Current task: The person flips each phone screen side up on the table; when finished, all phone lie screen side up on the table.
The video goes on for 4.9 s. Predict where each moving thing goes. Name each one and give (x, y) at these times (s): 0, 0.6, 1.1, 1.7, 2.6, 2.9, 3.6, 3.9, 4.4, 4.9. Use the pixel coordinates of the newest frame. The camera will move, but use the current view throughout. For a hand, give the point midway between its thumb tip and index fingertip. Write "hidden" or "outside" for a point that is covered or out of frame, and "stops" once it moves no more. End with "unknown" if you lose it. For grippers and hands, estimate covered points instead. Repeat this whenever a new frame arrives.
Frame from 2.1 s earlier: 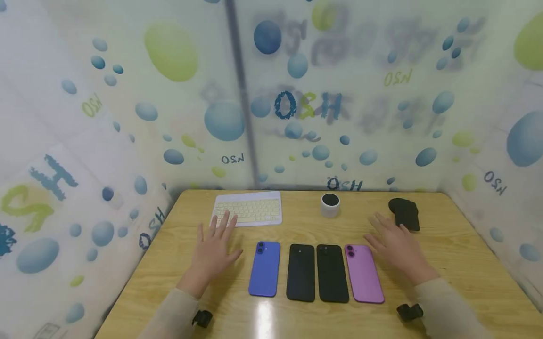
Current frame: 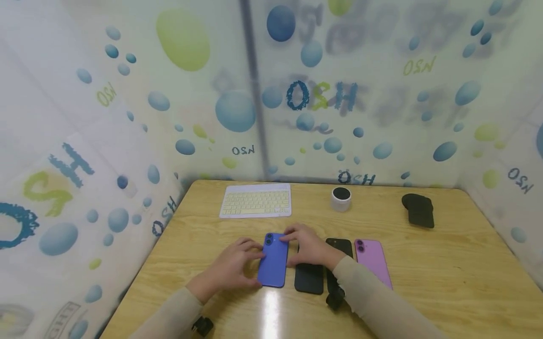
blue phone: (273, 260) (273, 260) (272, 259) (267, 256) (260, 254) (259, 254) (256, 253) (255, 253) (255, 256) (256, 249)
left hand: (259, 270) (258, 270) (259, 270) (259, 264) (252, 257) (249, 257) (241, 258) (239, 259) (238, 263) (257, 260)
right hand: (277, 251) (276, 250) (276, 245) (265, 240) (256, 239) (257, 238) (261, 245) (261, 246) (261, 246) (283, 244)

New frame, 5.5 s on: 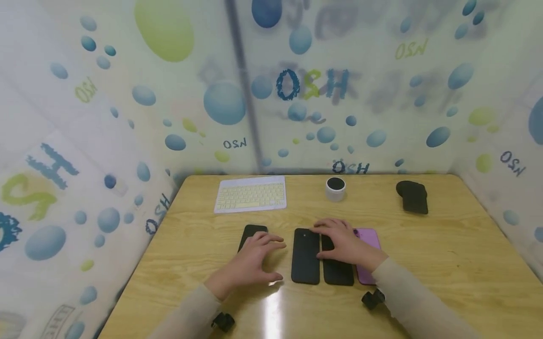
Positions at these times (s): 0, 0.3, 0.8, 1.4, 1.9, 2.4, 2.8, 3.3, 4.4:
black phone: (305, 255) (305, 255) (306, 257) (303, 257) (302, 255) (302, 254) (297, 252) (292, 252) (288, 252)
left hand: (280, 261) (286, 264) (293, 266) (290, 265) (291, 266) (294, 265) (292, 261) (287, 258) (275, 258)
right hand: (308, 242) (310, 243) (311, 245) (309, 244) (308, 239) (305, 236) (298, 235) (291, 235) (293, 240)

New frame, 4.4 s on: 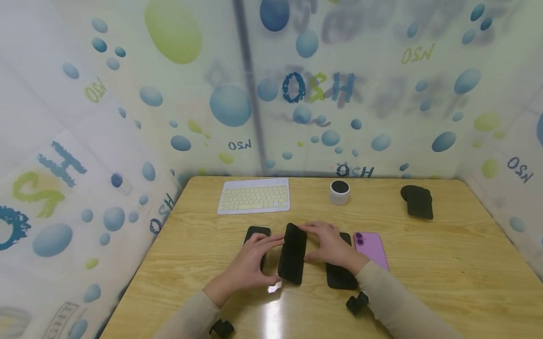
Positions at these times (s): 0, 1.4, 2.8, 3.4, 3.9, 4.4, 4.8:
black phone: (340, 268) (340, 268) (341, 261) (340, 260) (337, 258) (331, 254) (325, 254)
left hand: (278, 260) (298, 266) (326, 270) (326, 269) (326, 269) (327, 264) (321, 261)
right hand: (296, 242) (312, 244) (345, 253) (343, 247) (340, 242) (332, 240) (324, 239)

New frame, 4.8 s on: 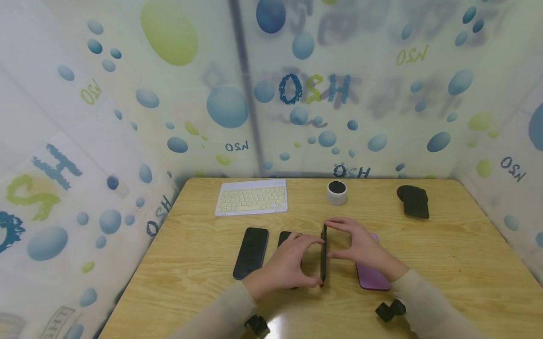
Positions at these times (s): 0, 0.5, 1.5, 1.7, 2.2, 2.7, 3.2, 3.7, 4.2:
left hand: (319, 261) (311, 260) (311, 269) (312, 272) (318, 268) (337, 269) (352, 273) (357, 275) (358, 274)
right hand: (321, 239) (316, 238) (330, 247) (330, 247) (344, 246) (365, 246) (371, 246) stops

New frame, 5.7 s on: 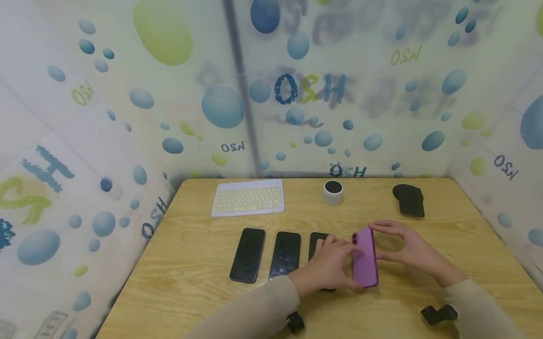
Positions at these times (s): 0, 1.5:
pink-purple phone: (365, 257) (350, 255)
left hand: (360, 270) (343, 260)
right hand: (367, 240) (347, 239)

